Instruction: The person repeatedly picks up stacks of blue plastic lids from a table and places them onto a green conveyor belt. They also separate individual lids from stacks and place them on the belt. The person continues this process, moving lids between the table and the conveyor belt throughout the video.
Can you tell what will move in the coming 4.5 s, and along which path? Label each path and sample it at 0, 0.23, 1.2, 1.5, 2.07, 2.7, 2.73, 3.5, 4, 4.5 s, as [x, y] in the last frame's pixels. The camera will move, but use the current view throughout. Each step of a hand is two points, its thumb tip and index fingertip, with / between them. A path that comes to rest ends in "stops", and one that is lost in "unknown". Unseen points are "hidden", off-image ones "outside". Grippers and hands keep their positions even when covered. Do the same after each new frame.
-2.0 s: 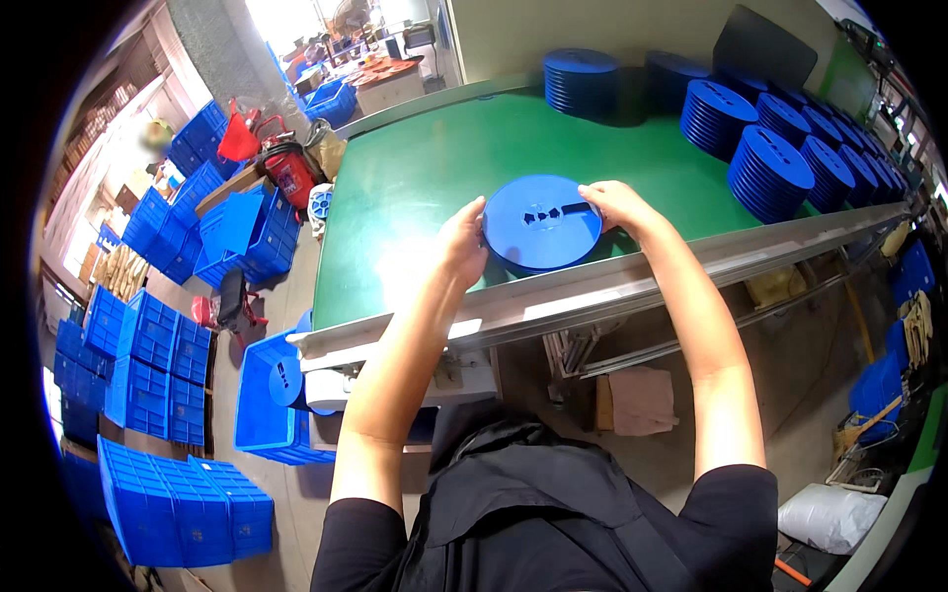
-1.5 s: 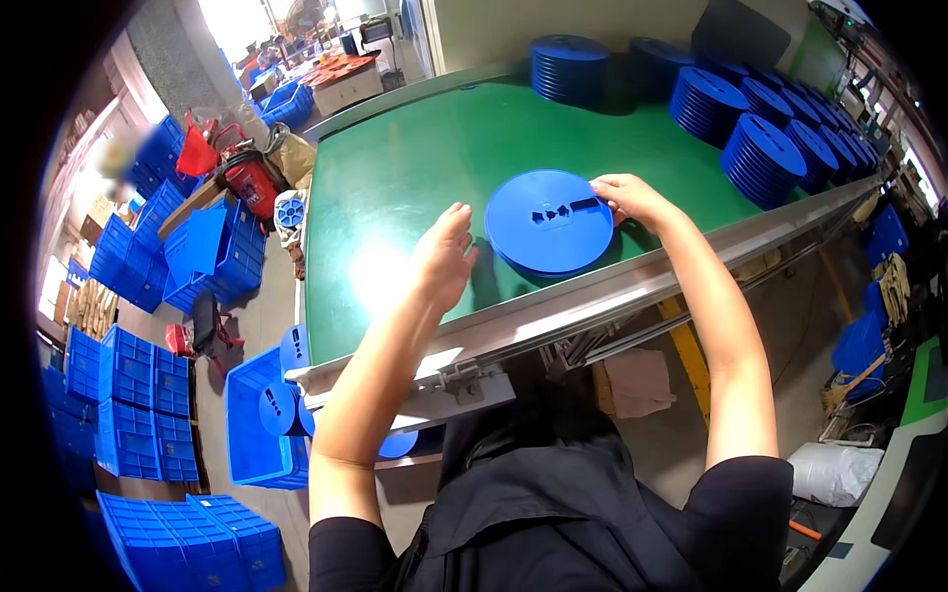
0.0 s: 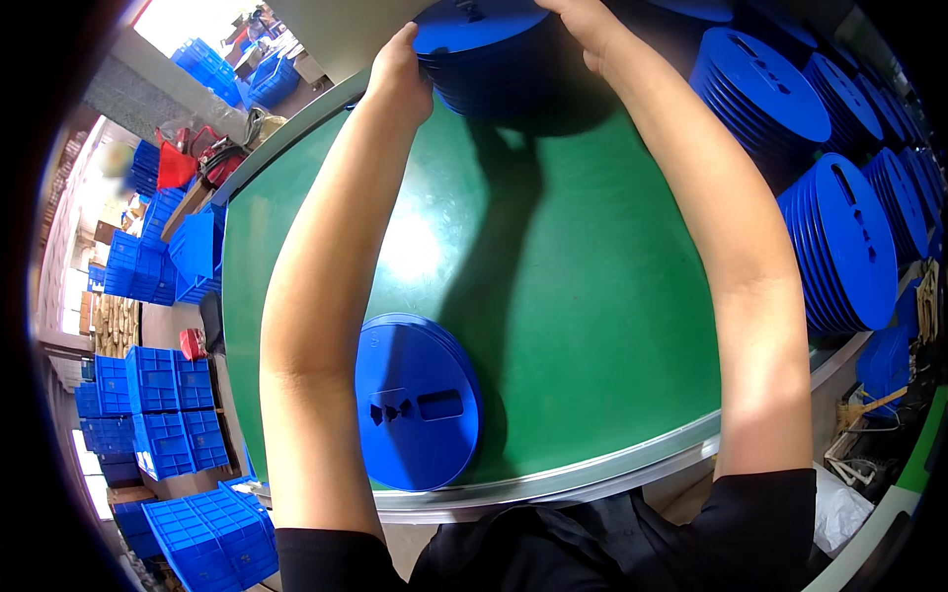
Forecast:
single blue lid: hidden hidden [403, 193] [403, 193] [393, 197] [395, 385] stops
single blue lid: [481, 22] [476, 25] [428, 3] [477, 21] [453, 32] [453, 32] [453, 32] [475, 32] outside [913, 192]
tall stack of blue lids: [493, 73] [493, 73] [493, 73] [493, 73] [493, 73] [493, 73] [493, 73] [479, 67] outside [873, 224]
left hand: [407, 29]/[427, 30] [403, 30]/[418, 35] [356, 3]/[381, 9] [409, 14]/[424, 27] [347, 201]/[339, 186] [291, 373]/[291, 315] [287, 356]/[292, 302] [388, 40]/[421, 48] outside [885, 94]/[899, 136]
right hand: outside outside/[514, 6] outside outside [410, 160]/[433, 131] [421, 256]/[435, 221] [431, 204]/[447, 185] outside/[523, 7] outside unknown

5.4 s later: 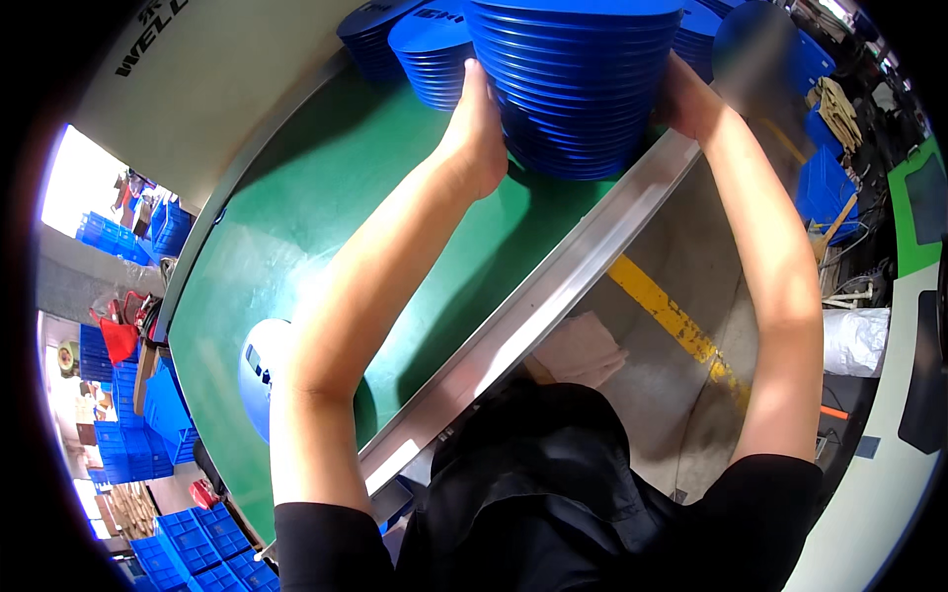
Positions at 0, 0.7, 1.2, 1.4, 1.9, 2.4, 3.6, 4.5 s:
single blue lid: hidden hidden hidden hidden outside [427, 463] hidden hidden
tall stack of blue lids: [575, 52] [335, 92] [201, 588] outside [395, 582] [437, 453] hidden hidden
tall stack of blue lids: [570, 136] [386, 230] outside outside [407, 580] [434, 467] hidden hidden
left hand: [484, 58]/[507, 75] [233, 162]/[308, 139] unknown
right hand: [646, 22]/[611, 39] outside/[365, 70] unknown

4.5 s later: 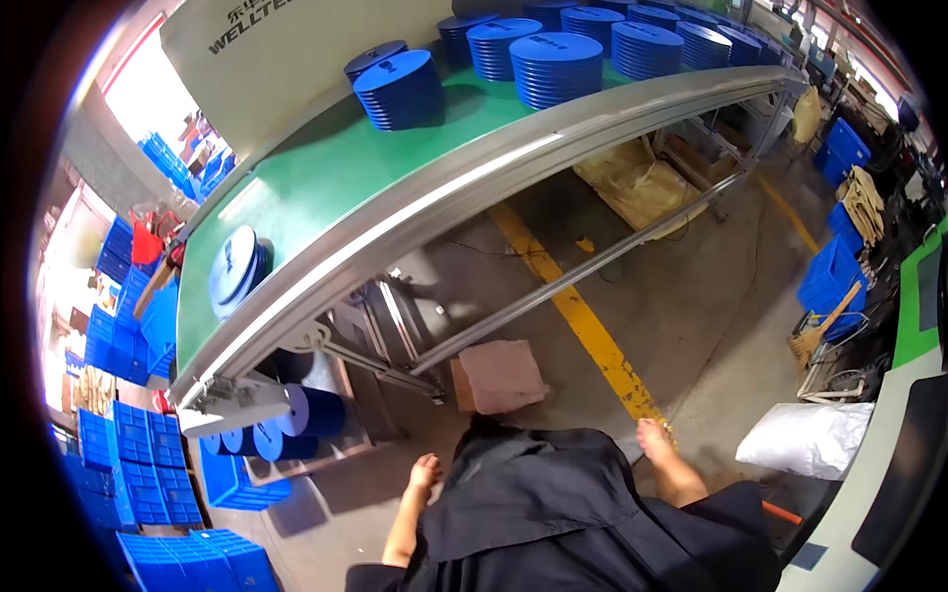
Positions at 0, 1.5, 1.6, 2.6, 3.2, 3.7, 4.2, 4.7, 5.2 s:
tall stack of blue lids: [398, 90] [398, 90] [398, 90] [371, 42] [370, 43] [380, 61] [371, 44] [324, 36] [241, 127]
tall stack of blue lids: [375, 70] [375, 70] [375, 70] [375, 70] [375, 70] [384, 80] [377, 75] [327, 90] [268, 247]
left hand: [435, 458]/[437, 454] [339, 65]/[344, 62] [324, 73]/[332, 76] [314, 46]/[339, 41] [313, 40]/[340, 42] [336, 72]/[350, 76] [335, 64]/[355, 63] [269, 70]/[306, 61] [180, 208]/[237, 187]
right hand: [639, 421]/[635, 423] [589, 175]/[584, 164] [539, 133]/[531, 122] [406, 1]/[388, 19] outside/[387, 18] [416, 34]/[407, 53] [413, 29]/[397, 43] [370, 6]/[347, 42] [309, 95]/[304, 151]

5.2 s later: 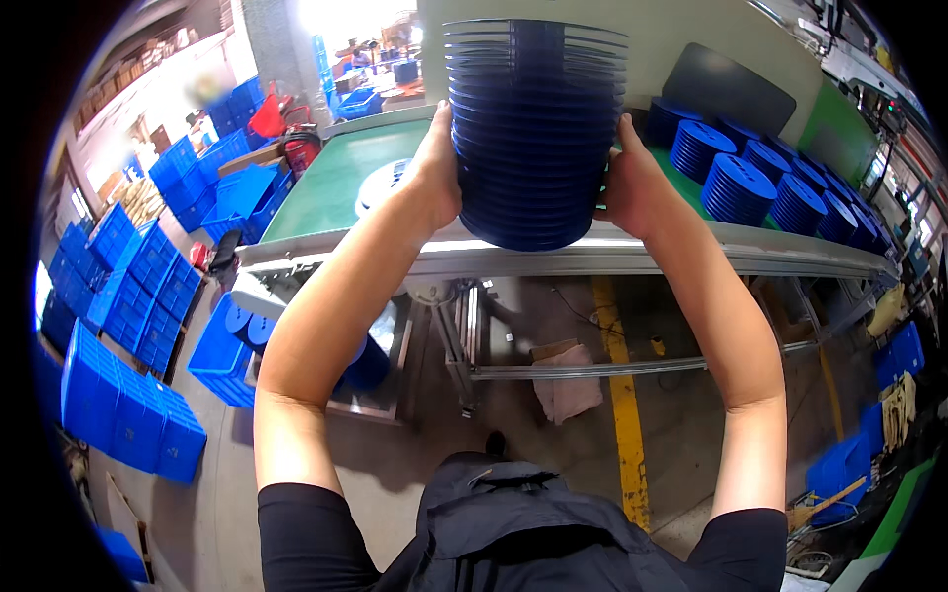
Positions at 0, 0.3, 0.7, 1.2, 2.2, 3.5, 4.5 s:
single blue lid: [384, 185] [384, 185] [384, 185] [384, 185] [384, 185] [384, 185] [362, 187]
tall stack of blue lids: [535, 86] [425, 121] [192, 303] [181, 417] [230, 367] [230, 350] [230, 350]
tall stack of blue lids: [529, 197] [407, 285] [209, 423] [194, 460] [226, 364] [221, 338] hidden
left hand: [449, 101]/[503, 128] [327, 168]/[398, 176] [155, 344]/[198, 325] [187, 453]/[195, 435] [233, 383]/[242, 381] [266, 423]/[270, 425] [310, 199]/[328, 205]
right hand: [626, 114]/[573, 145] [541, 141]/[493, 180] [263, 308]/[261, 325] [239, 407]/[236, 405] [274, 373]/[272, 375] [239, 371]/[248, 368] [391, 182]/[409, 169]

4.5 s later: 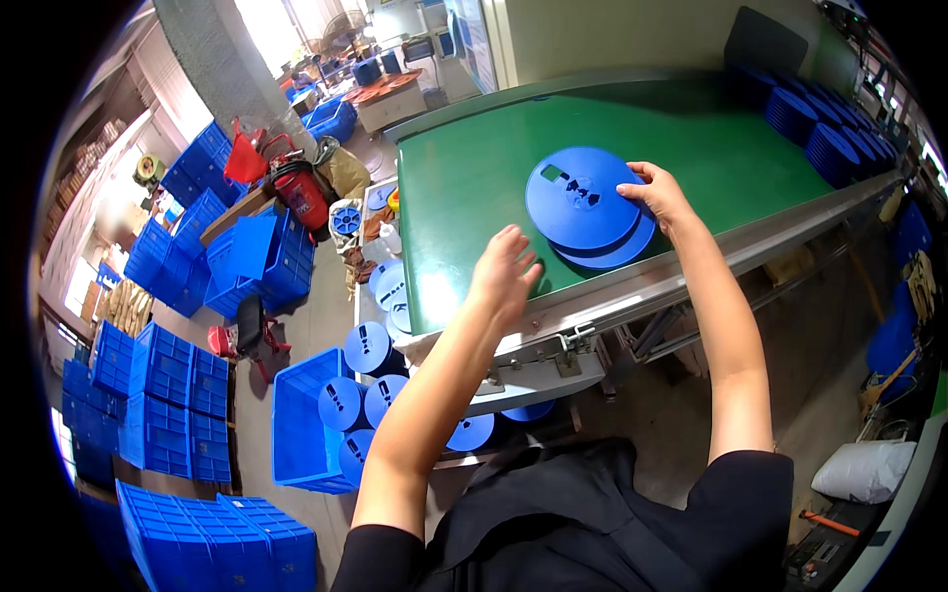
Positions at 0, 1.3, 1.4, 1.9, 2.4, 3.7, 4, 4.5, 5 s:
short stack of blue lids: [597, 228] [287, 429] [309, 444] [363, 435] [353, 429] [308, 389] [312, 392] [318, 400] [322, 424]
single blue lid: [584, 198] [282, 439] [304, 453] [355, 441] [349, 432] [308, 385] [312, 389] [315, 403] [317, 429]
single blue lid: [427, 304] [427, 304] [427, 304] [426, 307] [385, 310] [288, 376] [293, 380] [307, 402] [309, 427]
left hand: [513, 228]/[518, 231] [276, 463]/[284, 444] [292, 474]/[301, 459] [330, 452]/[345, 441] [328, 448]/[339, 438] [285, 417]/[296, 401] [283, 421]/[300, 403] [296, 425]/[309, 413] [297, 449]/[308, 437]
right hand: [620, 187]/[623, 168] [406, 296]/[414, 293] [444, 313]/[451, 314] [459, 317]/[463, 317] [425, 323]/[429, 326] [334, 366]/[337, 366] [335, 377]/[338, 374] [338, 382]/[343, 384] [419, 340]/[417, 345]

